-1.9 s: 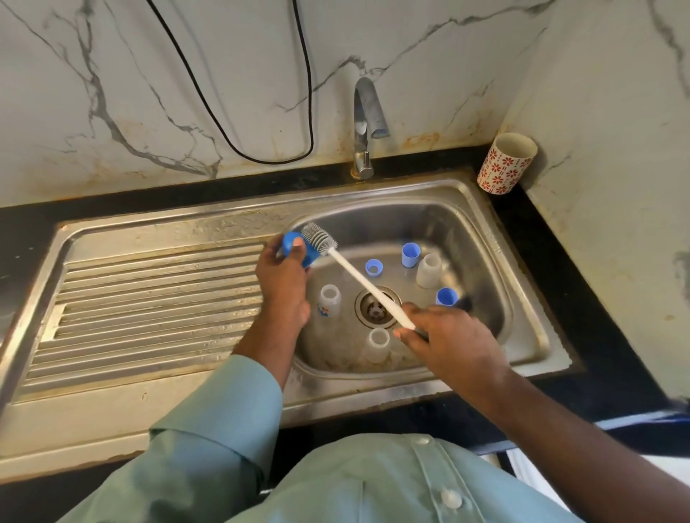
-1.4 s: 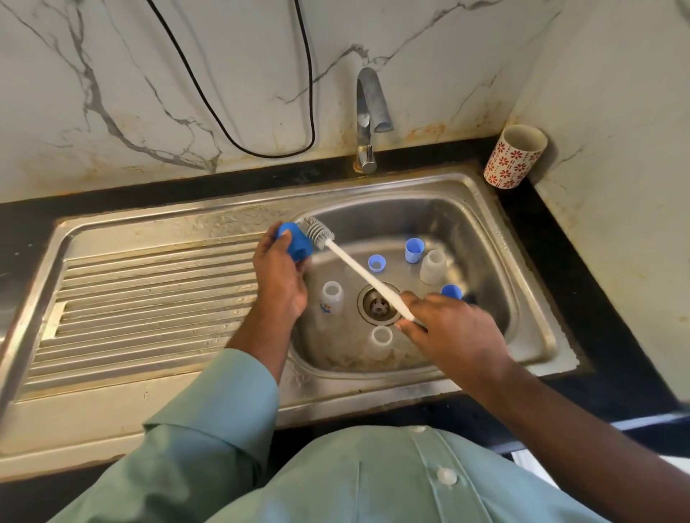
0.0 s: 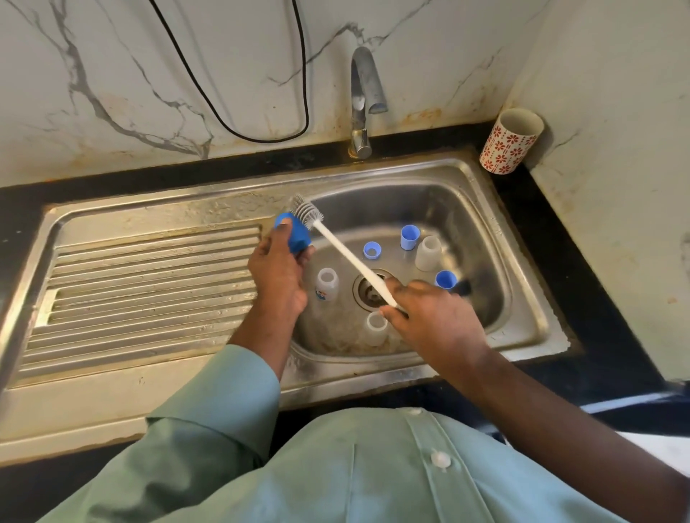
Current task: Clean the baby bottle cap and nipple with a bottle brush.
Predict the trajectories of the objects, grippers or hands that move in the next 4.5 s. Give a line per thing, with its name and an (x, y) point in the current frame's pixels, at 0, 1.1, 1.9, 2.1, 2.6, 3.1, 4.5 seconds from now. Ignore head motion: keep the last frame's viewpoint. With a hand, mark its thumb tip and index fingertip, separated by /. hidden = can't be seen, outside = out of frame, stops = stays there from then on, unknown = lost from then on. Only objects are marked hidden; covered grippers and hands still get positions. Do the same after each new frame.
white bottle brush with grey handle: (373, 280) (374, 286) (371, 286) (368, 278) (367, 273) (365, 274) (381, 302)
dark blue domed bottle cap: (293, 232) (299, 229) (278, 217) (282, 220) (297, 222) (295, 227) (296, 242)
left hand: (290, 222)/(290, 228) (300, 210)/(300, 223) (289, 197)/(270, 208) (292, 204)/(276, 210) (285, 205)/(286, 212) (305, 202)/(296, 215) (295, 217)/(297, 225)
right hand: (380, 299)/(382, 276) (373, 305)/(378, 294) (372, 310)/(378, 303) (371, 298)/(377, 289) (367, 294)/(375, 294) (365, 292)/(379, 302) (387, 320)/(384, 305)

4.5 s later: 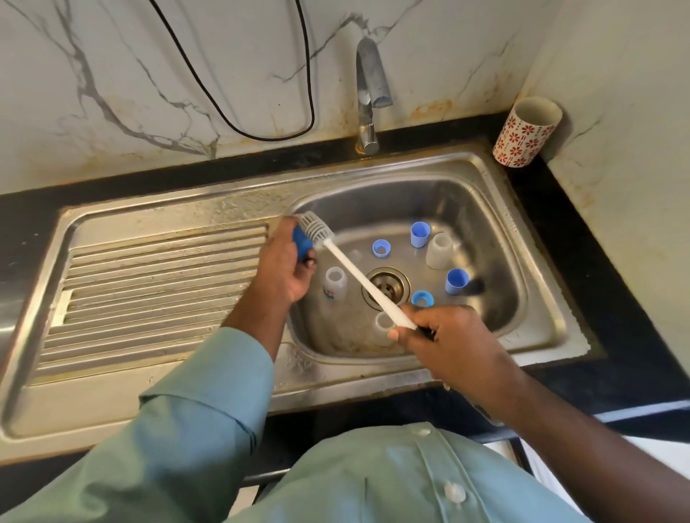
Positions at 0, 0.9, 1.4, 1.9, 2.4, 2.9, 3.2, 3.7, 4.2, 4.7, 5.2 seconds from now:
white bottle brush with grey handle: (387, 304) (435, 273) (474, 265) (496, 265) (507, 276) (434, 283) (419, 278) (404, 276) (399, 276) (395, 288) (386, 292)
dark blue domed bottle cap: (302, 242) (354, 306) (354, 341) stops
light blue cylindrical bottle cap: (456, 281) (456, 281) (456, 281) (473, 272) (411, 244) (309, 237) (308, 236) (309, 236) (315, 227) (317, 224) (312, 221)
left hand: (299, 217)/(302, 225) (363, 311)/(358, 280) (356, 301)/(357, 298) (462, 287)/(463, 271) (412, 246)/(401, 249) (307, 226)/(297, 225) (314, 229)/(302, 223) (313, 227)/(303, 224) (315, 218)/(305, 215) (311, 200)/(326, 209) (305, 200)/(325, 213)
right hand: (393, 323)/(391, 307) (432, 287)/(436, 282) (472, 282)/(482, 287) (494, 277)/(494, 275) (506, 293)/(507, 285) (449, 297)/(438, 273) (425, 288)/(416, 267) (410, 291)/(415, 303) (410, 298)/(404, 294) (402, 305)/(392, 310) (393, 305)/(390, 312)

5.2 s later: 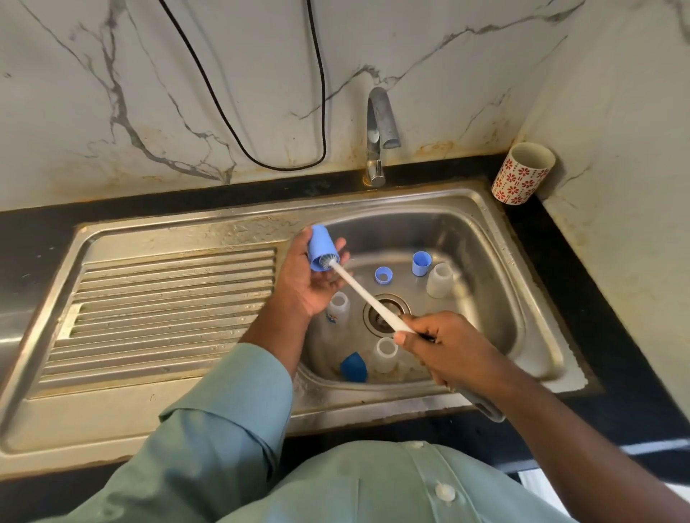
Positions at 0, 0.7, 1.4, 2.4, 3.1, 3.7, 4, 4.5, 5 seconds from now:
white bottle brush with grey handle: (390, 318) (410, 306) (401, 315) (403, 321) (388, 308) (388, 311) (398, 298) (391, 329) (393, 312)
light blue cylindrical bottle cap: (321, 248) (335, 227) (342, 241) (320, 247) (316, 259) (320, 266) (345, 267) (300, 255) (316, 247)
left hand: (315, 228)/(333, 240) (328, 213)/(328, 214) (332, 228)/(330, 226) (311, 228)/(312, 238) (334, 235)/(326, 241) (322, 237)/(330, 249) (349, 244)/(345, 250) (312, 225)/(306, 235) (313, 221)/(321, 228)
right hand: (396, 331)/(394, 338) (415, 320)/(402, 325) (409, 337)/(408, 323) (410, 332)/(402, 346) (391, 319)/(396, 344) (394, 322)/(400, 340) (400, 314)/(399, 332) (392, 339)/(400, 358) (392, 327)/(398, 342)

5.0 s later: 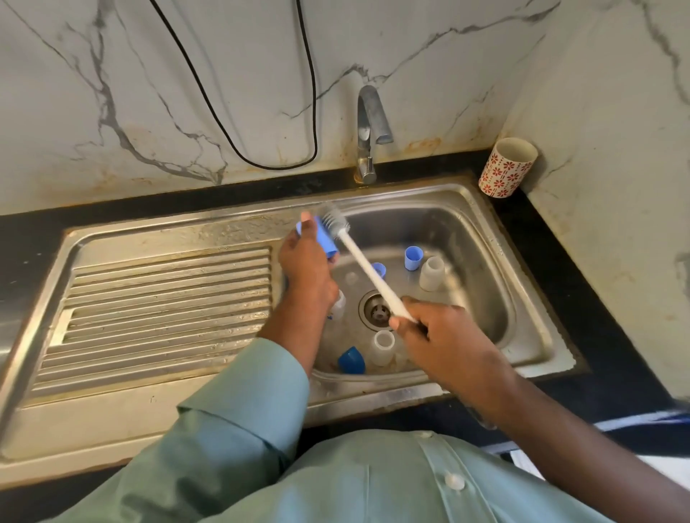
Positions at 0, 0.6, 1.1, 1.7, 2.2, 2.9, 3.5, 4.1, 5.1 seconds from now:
white bottle brush with grey handle: (392, 301) (384, 303) (382, 301) (388, 317) (386, 312) (387, 307) (385, 302) (417, 314) (455, 304)
light blue cylindrical bottle cap: (318, 237) (310, 237) (299, 228) (303, 242) (305, 242) (309, 248) (317, 240) (303, 248) (373, 271)
left hand: (310, 216)/(317, 223) (311, 209)/(313, 225) (309, 211)/(295, 224) (300, 225)/(308, 239) (291, 225)/(304, 236) (310, 220)/(314, 237) (301, 211)/(316, 229) (320, 227)/(324, 230) (392, 253)/(388, 259)
right hand: (392, 315)/(398, 329) (390, 323)/(394, 337) (384, 315)/(389, 327) (391, 335)/(393, 342) (390, 326)/(393, 337) (389, 321)/(399, 337) (388, 314)/(396, 337) (422, 327)/(418, 336) (460, 315)/(457, 325)

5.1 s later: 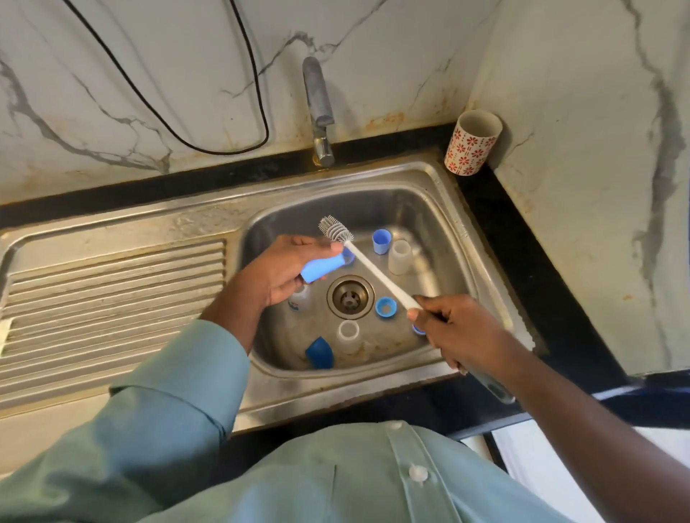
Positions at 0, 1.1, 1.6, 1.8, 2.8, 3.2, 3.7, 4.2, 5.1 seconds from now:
white bottle brush with grey handle: (405, 300) (453, 266) (453, 282) (429, 287) (382, 301) (382, 300) (350, 316) (341, 310) (362, 307)
light blue cylindrical bottle cap: (322, 266) (414, 299) stops
light blue cylindrical bottle cap: (382, 242) (382, 242) (358, 233) (342, 241) (319, 234) (305, 240) (285, 245) (262, 241) (250, 240)
left hand: (342, 246)/(339, 252) (378, 240)/(376, 222) (360, 218)/(352, 233) (345, 226)/(331, 245) (319, 225)/(307, 227) (306, 233)/(297, 232) (286, 230)/(279, 239) (250, 205)/(274, 226) (244, 221)/(249, 223)
right hand: (410, 311)/(407, 321) (453, 271)/(450, 271) (460, 293)/(455, 287) (436, 290)/(428, 274) (389, 311)/(382, 318) (388, 305)/(376, 311) (357, 325)/(347, 325) (347, 319)/(338, 316) (369, 322)/(357, 316)

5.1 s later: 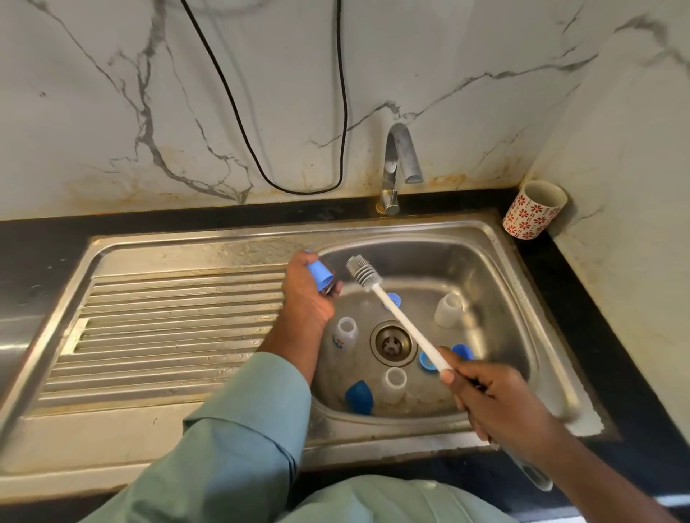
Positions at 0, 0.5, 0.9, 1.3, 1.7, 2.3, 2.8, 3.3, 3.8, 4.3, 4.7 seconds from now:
white bottle brush with grey handle: (436, 358) (410, 346) (400, 328) (401, 340) (401, 344) (407, 376) (409, 378) (408, 378) (414, 367) (432, 360) (426, 341)
light blue cylindrical bottle cap: (320, 275) (329, 269) (334, 266) (329, 268) (353, 287) (329, 284) (324, 280) (321, 282) (344, 276) (339, 280) (350, 279)
left hand: (319, 257)/(322, 260) (329, 244)/(328, 258) (333, 234)/(339, 253) (332, 238)/(335, 257) (346, 259)/(349, 274) (348, 265)/(339, 274) (341, 257)/(332, 269) (313, 275)/(332, 280) (348, 260)/(350, 275) (343, 264)/(343, 272) (347, 259)/(341, 268)
right hand: (442, 374)/(430, 366) (410, 354)/(400, 363) (401, 337)/(392, 343) (399, 345)/(391, 350) (402, 348)/(398, 367) (406, 376)/(405, 399) (408, 381)/(408, 404) (411, 380)/(401, 395) (414, 372)/(402, 384) (433, 361)/(422, 367) (428, 352)/(419, 362)

